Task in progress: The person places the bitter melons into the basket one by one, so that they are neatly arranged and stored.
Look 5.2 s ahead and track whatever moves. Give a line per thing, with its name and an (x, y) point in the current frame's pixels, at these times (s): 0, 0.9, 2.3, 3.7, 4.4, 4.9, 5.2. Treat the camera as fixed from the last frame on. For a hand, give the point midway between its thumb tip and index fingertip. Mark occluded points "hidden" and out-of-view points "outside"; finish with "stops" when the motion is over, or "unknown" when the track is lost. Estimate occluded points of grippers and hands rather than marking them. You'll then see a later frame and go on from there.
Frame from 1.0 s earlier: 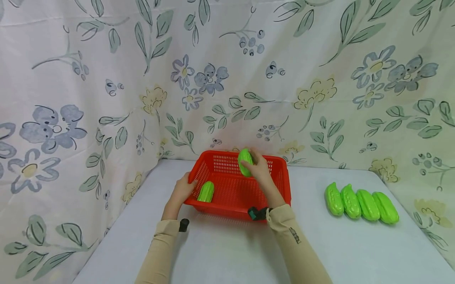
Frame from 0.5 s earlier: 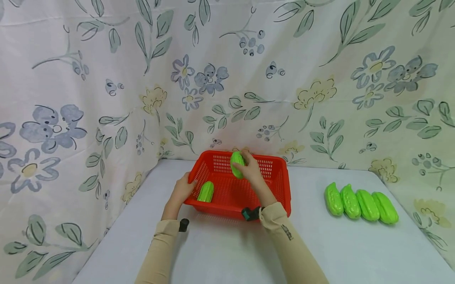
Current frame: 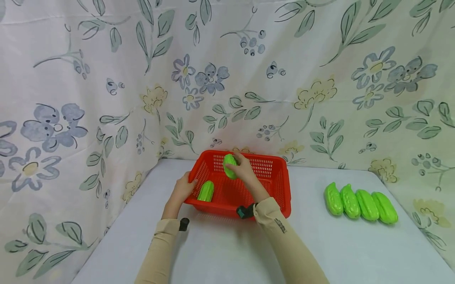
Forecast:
green bitter melon: (230, 166) (225, 177) (220, 187) (219, 192) stops
right hand: (229, 157) (220, 169) (215, 183) (216, 182) (218, 168) (224, 160) (229, 158)

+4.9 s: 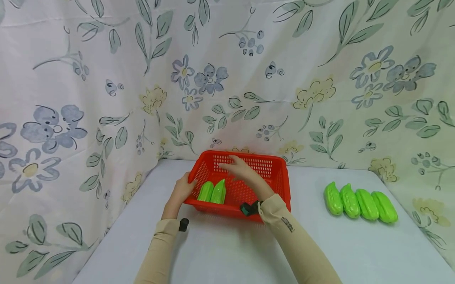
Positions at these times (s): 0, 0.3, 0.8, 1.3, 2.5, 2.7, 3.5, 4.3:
right hand: (224, 160) (229, 159) (236, 156) (245, 154) (276, 152) (281, 153) (302, 154) (319, 159)

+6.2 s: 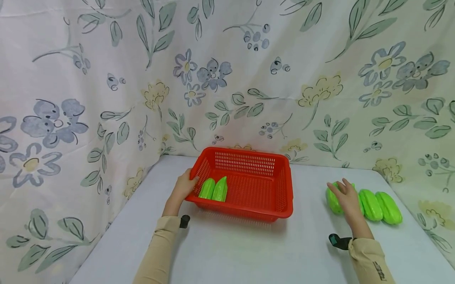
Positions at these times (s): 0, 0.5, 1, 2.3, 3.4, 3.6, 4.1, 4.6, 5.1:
green bitter melon: (335, 200) (331, 197) (331, 196) (328, 188) (324, 176) (323, 174) (319, 169) (313, 166) (306, 163)
right hand: (340, 181) (337, 182) (337, 185) (336, 181) (331, 168) unknown

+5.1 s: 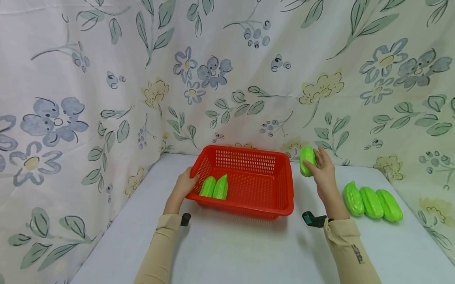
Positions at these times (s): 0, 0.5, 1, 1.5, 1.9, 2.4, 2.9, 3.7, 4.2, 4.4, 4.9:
green bitter melon: (307, 161) (300, 158) (290, 155) (282, 154) (275, 153) (266, 152) (257, 154) (244, 158) (238, 162) (236, 164) (235, 167)
right hand: (314, 154) (307, 150) (296, 147) unknown

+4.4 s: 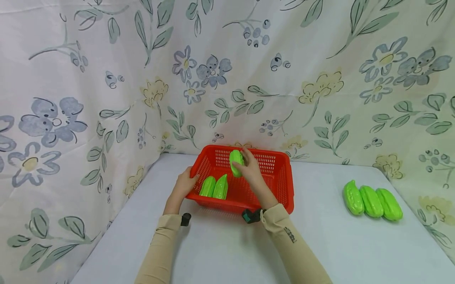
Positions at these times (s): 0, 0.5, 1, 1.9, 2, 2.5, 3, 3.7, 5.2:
green bitter melon: (236, 163) (235, 167) (233, 175) (234, 180) (234, 180) (233, 183) (234, 189) stops
right hand: (237, 154) (235, 158) (231, 164) (229, 172) (229, 173) (228, 177) (230, 176) (231, 176) (247, 163)

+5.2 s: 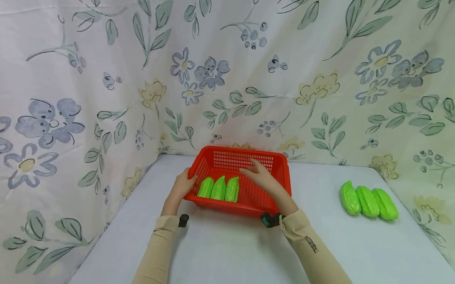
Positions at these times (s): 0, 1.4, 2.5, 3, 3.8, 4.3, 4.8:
right hand: (245, 164) (270, 160) (300, 162) (314, 163) (337, 169) (351, 176) unknown

